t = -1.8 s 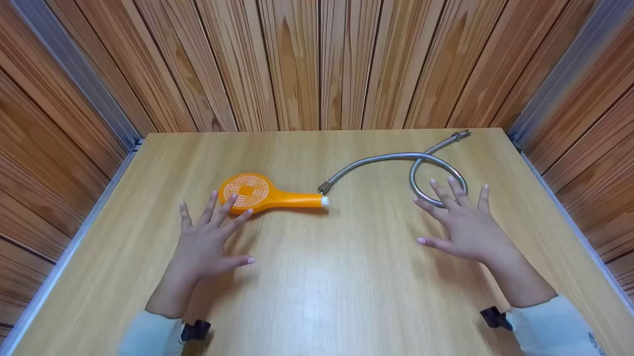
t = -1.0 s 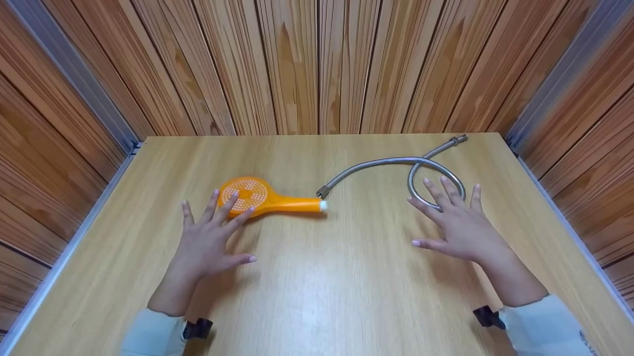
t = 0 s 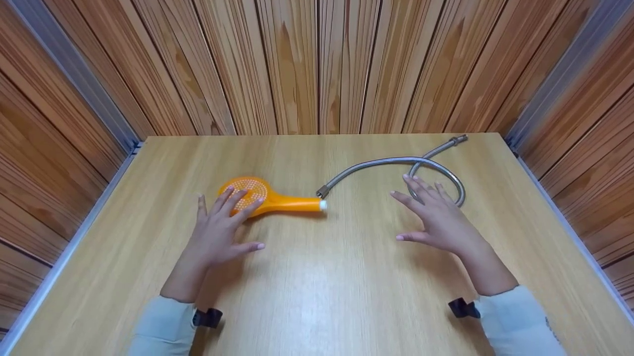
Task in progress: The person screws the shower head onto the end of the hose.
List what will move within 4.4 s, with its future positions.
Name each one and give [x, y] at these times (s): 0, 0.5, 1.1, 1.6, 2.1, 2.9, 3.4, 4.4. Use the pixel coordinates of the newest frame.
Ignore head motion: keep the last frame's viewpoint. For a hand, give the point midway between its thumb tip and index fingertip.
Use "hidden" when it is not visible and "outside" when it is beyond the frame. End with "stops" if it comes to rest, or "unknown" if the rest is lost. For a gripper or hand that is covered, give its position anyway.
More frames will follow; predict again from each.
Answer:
left hand: [267, 224] [270, 220] [277, 218] [284, 210] [290, 202] [287, 204] [286, 208] [289, 211]
right hand: [398, 217] [392, 218] [384, 220] [380, 216] [376, 214] [366, 209] [349, 200] [333, 193]

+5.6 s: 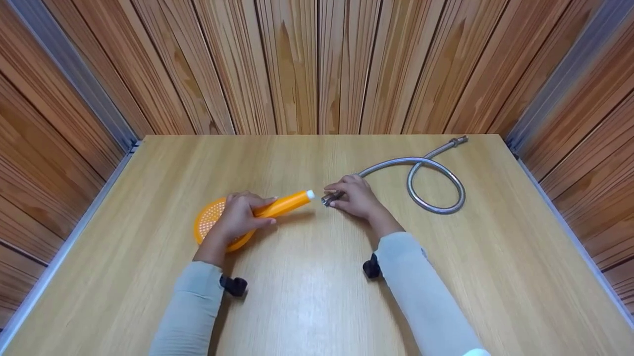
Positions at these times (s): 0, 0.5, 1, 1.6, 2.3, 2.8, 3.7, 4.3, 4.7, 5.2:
orange shower head: [270, 210] [269, 210] [273, 212] [277, 215] [282, 217] [286, 219] stops
flexible metal shower hose: [422, 160] [422, 160] [422, 165] [426, 173] [428, 182] stops
left hand: [280, 209] [280, 209] [283, 212] [288, 216] [295, 217] [300, 219] stops
right hand: [332, 197] [337, 203] [339, 204] [349, 208] [352, 213] [352, 216] [354, 218] [352, 220] [351, 224] [350, 218]

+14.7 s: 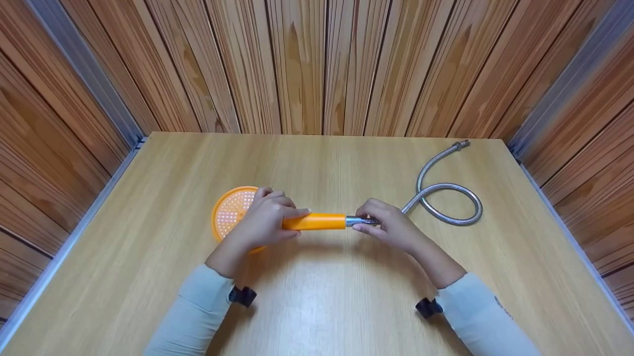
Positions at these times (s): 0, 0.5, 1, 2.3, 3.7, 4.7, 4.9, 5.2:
right hand: [358, 226] [357, 225] [358, 226] [359, 227] [373, 218] [370, 213] stops

